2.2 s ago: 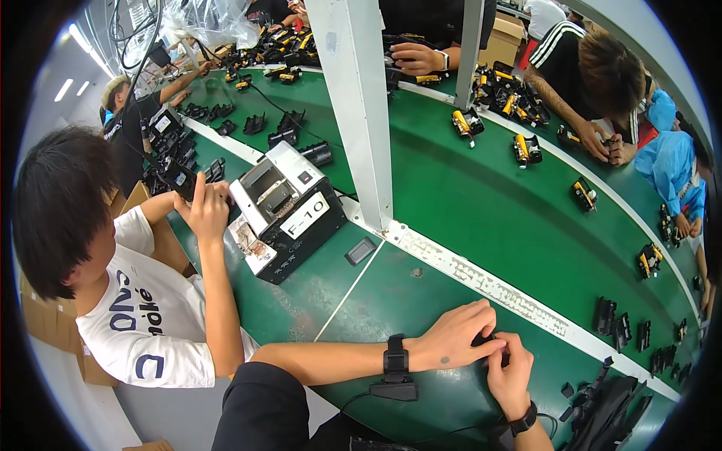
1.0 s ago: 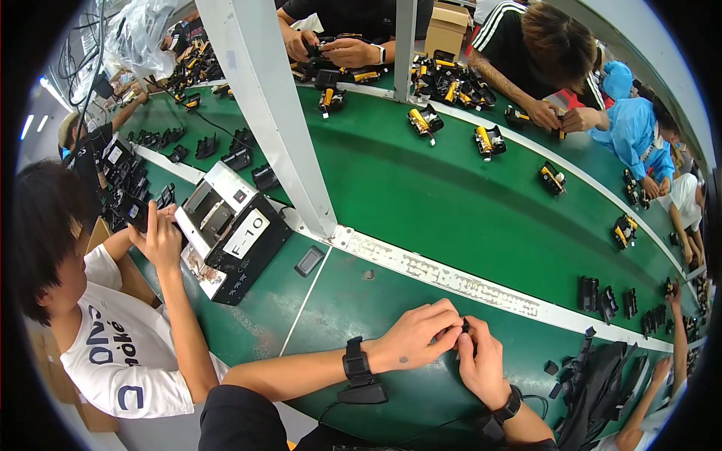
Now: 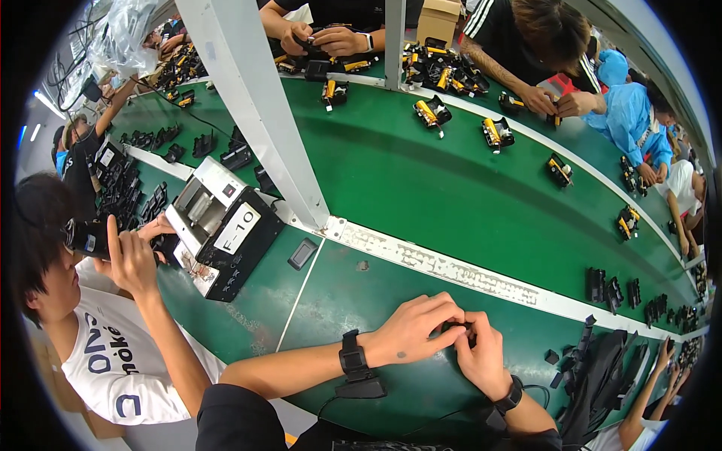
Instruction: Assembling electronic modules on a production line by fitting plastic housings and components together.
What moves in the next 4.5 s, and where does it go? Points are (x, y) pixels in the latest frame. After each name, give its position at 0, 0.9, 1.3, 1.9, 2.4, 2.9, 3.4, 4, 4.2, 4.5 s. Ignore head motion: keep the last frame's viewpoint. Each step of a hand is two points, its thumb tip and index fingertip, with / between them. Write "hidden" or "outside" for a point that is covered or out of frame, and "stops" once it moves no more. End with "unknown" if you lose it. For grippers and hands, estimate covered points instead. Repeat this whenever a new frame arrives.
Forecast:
left hand: (457, 331)/(457, 323) (459, 330)/(454, 316) (459, 331)/(452, 316) (459, 331)/(450, 318) (457, 331)/(449, 323) (455, 333)/(448, 324) (455, 330)/(447, 321) (425, 282)/(420, 270) (371, 223)/(367, 192) (358, 199)/(356, 171)
right hand: (453, 329)/(461, 319) (452, 330)/(459, 323) (454, 330)/(458, 324) (452, 330)/(457, 324) (450, 330)/(456, 326) (448, 331)/(456, 330) (449, 331)/(452, 328) (465, 323)/(468, 320) (494, 327)/(497, 322) (515, 332)/(515, 327)

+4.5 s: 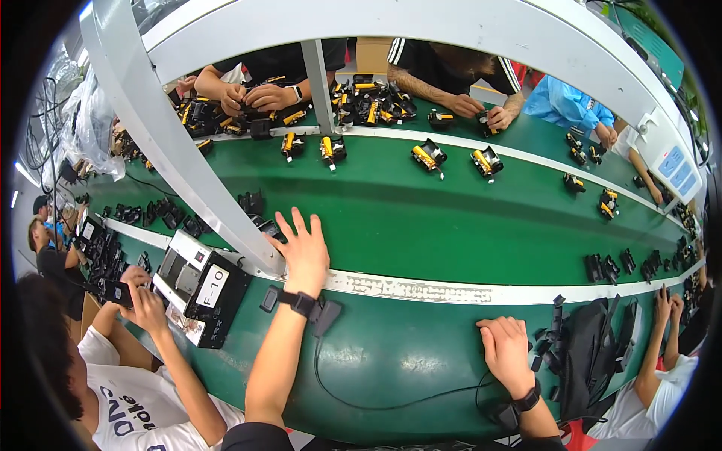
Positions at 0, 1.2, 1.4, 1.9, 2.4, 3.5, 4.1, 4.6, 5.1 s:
black plastic housing shell: (271, 230) (334, 220) (385, 256) (416, 258) (417, 262) (495, 271) stops
black plastic housing shell: hidden hidden hidden hidden (288, 210) (308, 204) (362, 236) (373, 248) (357, 233)
left hand: (314, 242)/(308, 217) (335, 235)/(328, 223) (379, 268)/(371, 255) (391, 268)/(408, 256) (403, 281)/(414, 271) (316, 213)/(312, 196) (368, 249)/(365, 230) (364, 249)/(366, 236) (357, 239)/(356, 221)
right hand: (483, 330)/(481, 325) (480, 334)/(481, 329) (476, 337)/(480, 332) stops

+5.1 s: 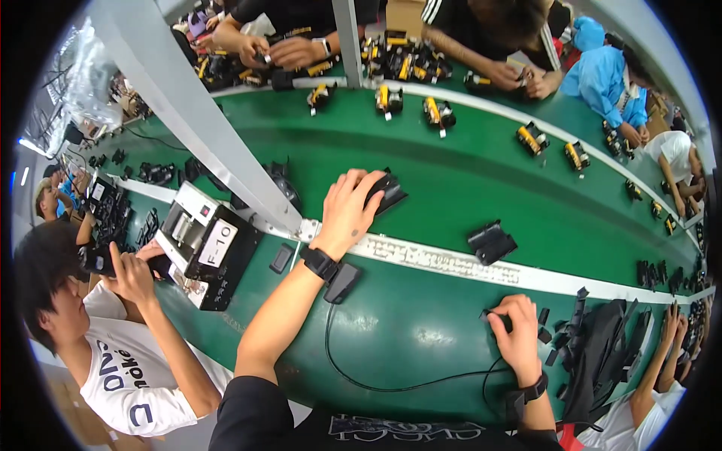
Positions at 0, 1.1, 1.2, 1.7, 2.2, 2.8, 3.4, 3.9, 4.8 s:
black plastic housing shell: (385, 192) (538, 249) stops
black plastic housing shell: (279, 180) (298, 175) (292, 171) (409, 238) (402, 244) (430, 221) (512, 224) stops
black plastic housing shell: hidden hidden hidden hidden (291, 188) (291, 188) (268, 174) (301, 174) (358, 175)
left hand: (383, 199)/(384, 179) (323, 160)/(320, 138) (315, 169)/(312, 152) (410, 248)/(417, 228) (411, 255)/(400, 233) (419, 229)/(411, 224) (306, 177)/(304, 171) (292, 180)/(303, 164) (314, 168)/(325, 151)

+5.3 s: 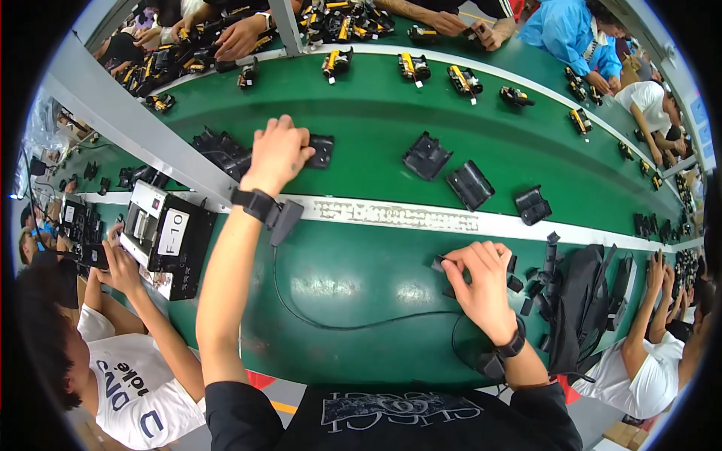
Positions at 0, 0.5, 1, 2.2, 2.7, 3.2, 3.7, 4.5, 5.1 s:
black plastic housing shell: (314, 151) (383, 207) (390, 224) (383, 221) (380, 222) (377, 220) (375, 220) (391, 224) (452, 184)
black plastic housing shell: hidden (253, 174) (253, 174) (253, 174) (253, 174) (253, 174) (253, 174) (253, 174) (309, 187)
small black tape piece: (439, 264) (424, 256) (398, 223) (392, 221) (392, 219) (396, 222) (398, 222) hidden hidden
left hand: (305, 154)/(298, 147) (376, 214)/(370, 205) (380, 228)/(382, 220) (384, 227)/(381, 220) (382, 226)/(380, 221) (384, 225)/(381, 221) (383, 226)/(379, 221) (340, 189)/(338, 179) (301, 184)/(302, 180)
right hand: (449, 264)/(452, 263) (437, 258)/(441, 253) (409, 225)/(411, 219) (410, 223)/(405, 214) (410, 222)/(408, 215) (407, 224)/(410, 215) (405, 223)/(406, 215) (406, 219)/(404, 209) (448, 288)/(453, 270)

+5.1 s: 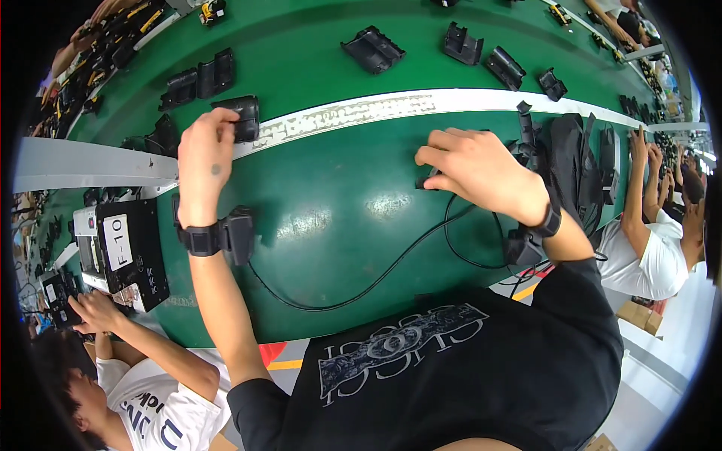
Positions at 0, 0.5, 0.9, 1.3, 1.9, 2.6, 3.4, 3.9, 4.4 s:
black plastic housing shell: (237, 118) (316, 127) (328, 145) (356, 149) (357, 148) (361, 150) (423, 44) (418, 21) (418, 21)
black plastic housing shell: (215, 73) (215, 73) (215, 73) (215, 73) (215, 73) (215, 73) (293, 45) (345, 31) (373, 12)
black plastic housing shell: (179, 88) (179, 88) (179, 88) (179, 88) (179, 88) (179, 88) (179, 88) (246, 64) (310, 52)
small black tape piece: (423, 184) (421, 209) (431, 222) (422, 180) (359, 144) (357, 141) hidden hidden hidden
small black tape piece: hidden hidden hidden hidden hidden hidden (442, 176) (442, 179) (411, 181)
left hand: (233, 121)/(233, 117) (307, 131)/(297, 130) (307, 126)/(300, 122) (337, 158)/(331, 153) (349, 156)/(342, 151) (348, 152)/(343, 147) (285, 59)/(281, 50) (316, 39)/(312, 42) (292, 66)/(288, 54)
right hand: (430, 183)/(431, 161) (423, 209)/(425, 188) (430, 222)/(436, 206) (424, 182)/(429, 171) (384, 151)/(383, 143) (382, 144)/(379, 134) (405, 74)/(409, 62) (447, 189)/(446, 165) (420, 190)/(425, 174)

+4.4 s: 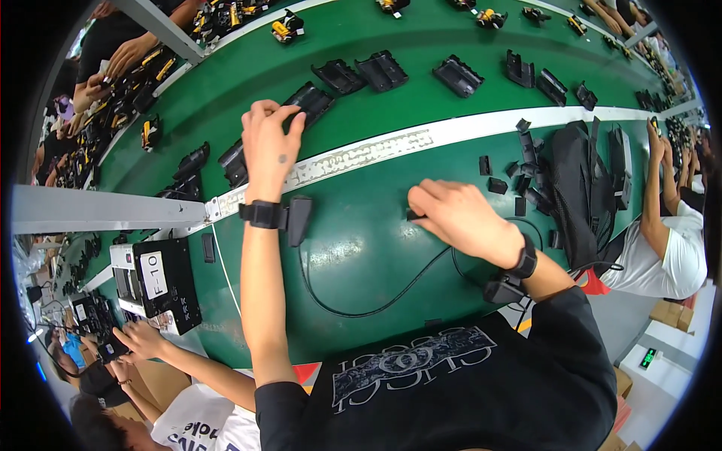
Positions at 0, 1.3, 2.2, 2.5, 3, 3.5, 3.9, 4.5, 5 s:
black plastic housing shell: (307, 105) (365, 94) stops
black plastic housing shell: (236, 162) (274, 149) (318, 119) stops
black plastic housing shell: (186, 187) (186, 187) (299, 172) (300, 171) (291, 114) stops
black plastic housing shell: (193, 160) (193, 160) (193, 160) (193, 160) (212, 174) (306, 188) (333, 202) (339, 201) (347, 203)
small black tape piece: (414, 215) (394, 205) (406, 197) (400, 199) (400, 200) (390, 202) (350, 192) (352, 195) hidden
left hand: (296, 115)/(291, 103) (277, 162)/(272, 149) (324, 194)/(321, 185) (325, 197)/(324, 185) (232, 193)/(227, 169) (315, 206)/(310, 196) (354, 224)/(339, 198) (355, 225)/(346, 197) (349, 227)/(343, 192)
right hand: (424, 222)/(425, 207) (404, 214)/(380, 201) (416, 204)/(419, 190) (411, 205)/(414, 191) (412, 205)/(417, 193) (405, 201)/(407, 191) (367, 200)/(370, 191) (367, 196)/(366, 188) (362, 201)/(363, 188)

